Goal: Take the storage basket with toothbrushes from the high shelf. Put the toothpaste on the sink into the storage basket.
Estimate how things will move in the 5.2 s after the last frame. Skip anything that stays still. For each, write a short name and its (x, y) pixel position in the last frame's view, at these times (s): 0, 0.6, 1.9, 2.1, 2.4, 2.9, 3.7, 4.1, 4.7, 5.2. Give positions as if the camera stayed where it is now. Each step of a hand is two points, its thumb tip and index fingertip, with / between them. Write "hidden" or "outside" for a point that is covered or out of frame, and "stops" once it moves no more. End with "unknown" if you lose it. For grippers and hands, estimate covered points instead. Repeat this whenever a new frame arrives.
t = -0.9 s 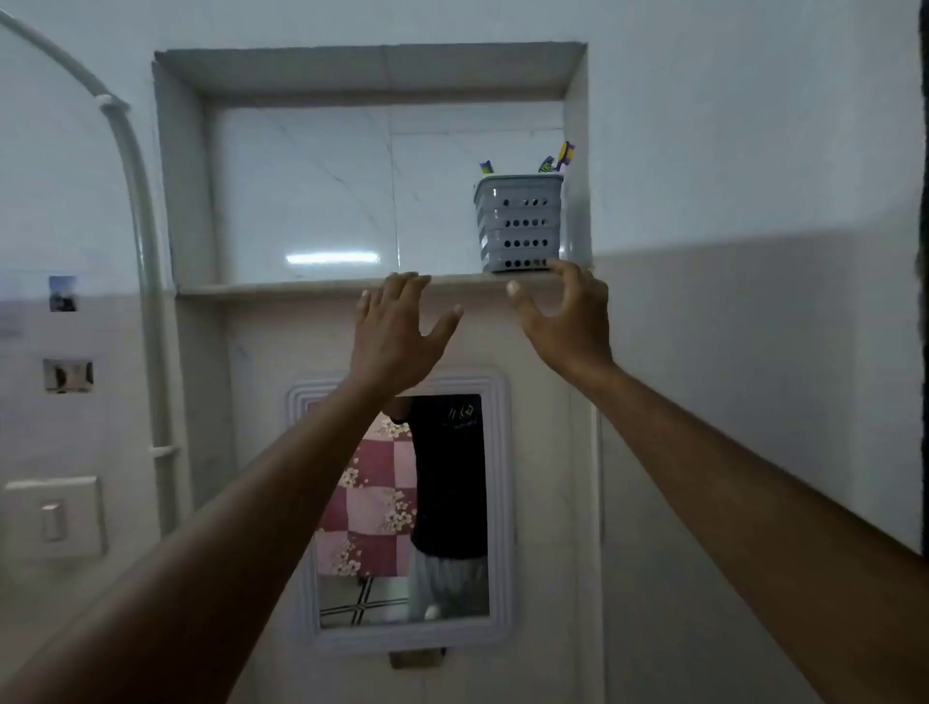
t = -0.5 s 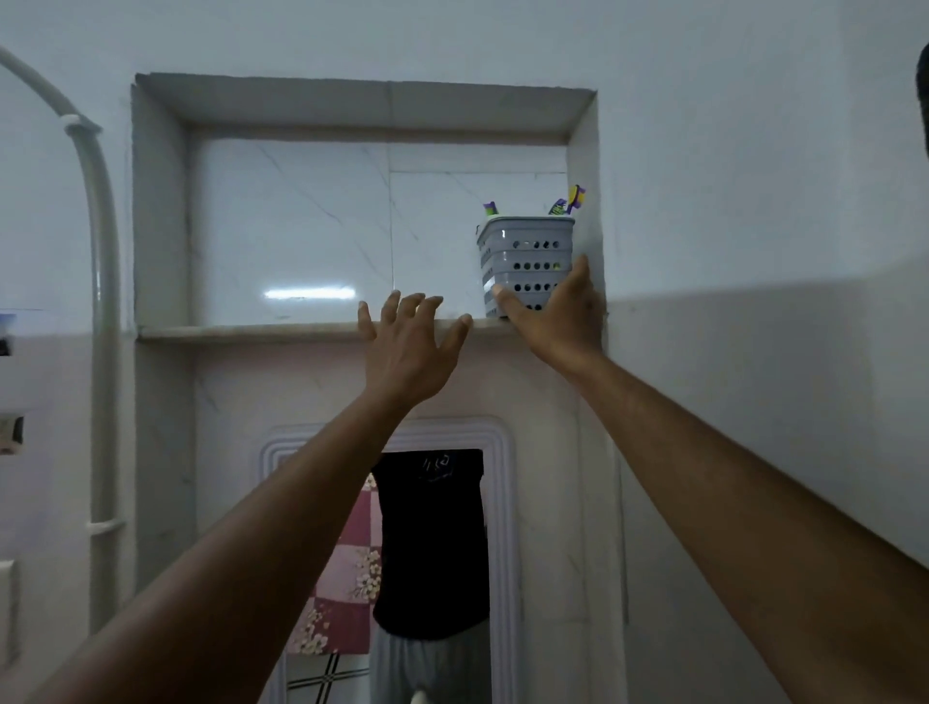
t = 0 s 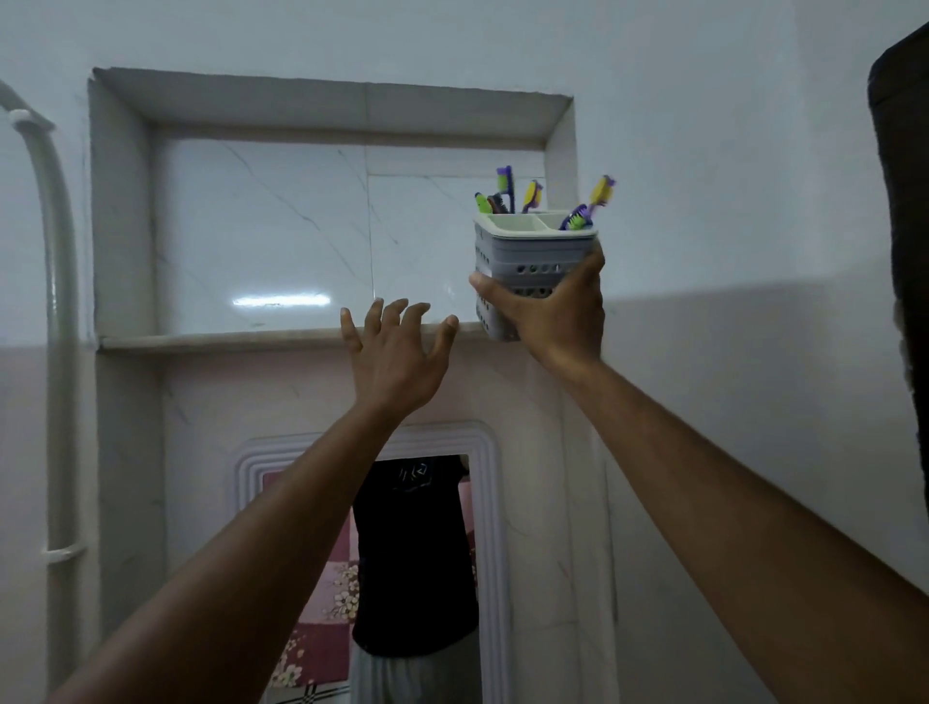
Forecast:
gray perforated toothbrush basket: (534, 273) (556, 417) outside outside outside outside outside outside outside outside
left hand: (451, 318)/(425, 307) (456, 417)/(433, 389) outside outside outside outside outside outside outside outside
right hand: (472, 275)/(586, 236) (498, 416)/(598, 370) outside outside outside outside outside outside outside outside

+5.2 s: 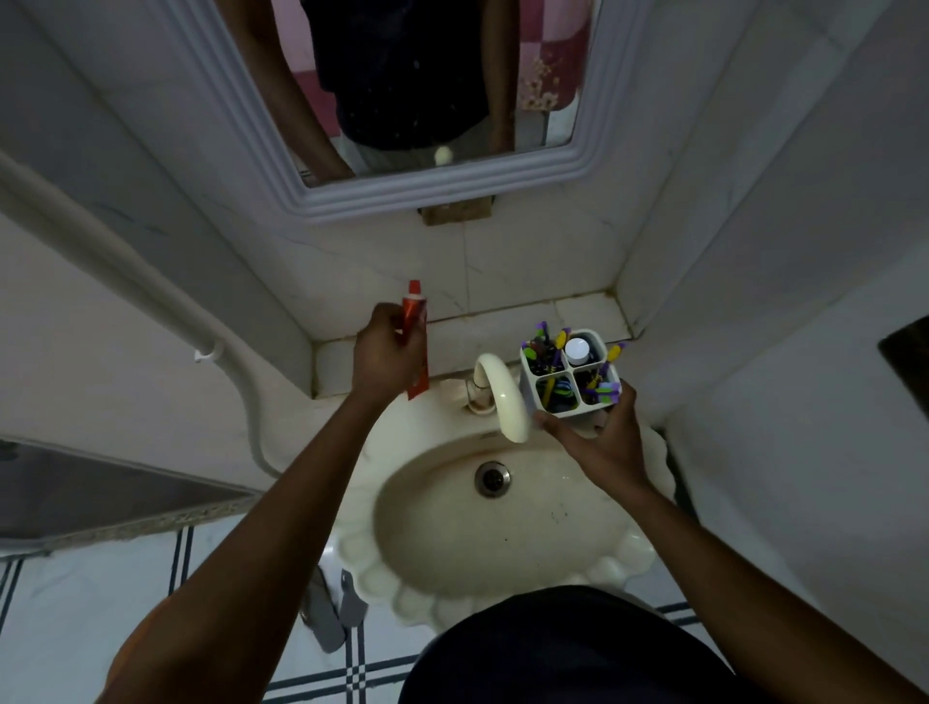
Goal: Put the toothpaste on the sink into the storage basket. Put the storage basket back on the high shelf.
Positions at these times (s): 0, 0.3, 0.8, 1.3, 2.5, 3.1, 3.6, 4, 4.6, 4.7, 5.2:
gray perforated toothbrush basket: (570, 380) (572, 379) (584, 385) (584, 384) (583, 383) (598, 368) (710, 262) hidden hidden hidden hidden
red Closeup toothpaste tube with red cap: (415, 338) (484, 302) (570, 376) (571, 382) (577, 387) hidden hidden hidden hidden hidden hidden
left hand: (418, 315)/(404, 315) (466, 289)/(452, 260) (558, 359)/(557, 341) (574, 378)/(566, 354) (559, 373)/(580, 378) (532, 326)/(526, 304) (567, 234)/(535, 193) unknown
right hand: (536, 419)/(600, 374) (536, 417)/(598, 376) (545, 417)/(603, 374) (543, 421)/(604, 374) (542, 416)/(602, 373) (564, 387)/(629, 337) (681, 271)/(769, 189) unknown

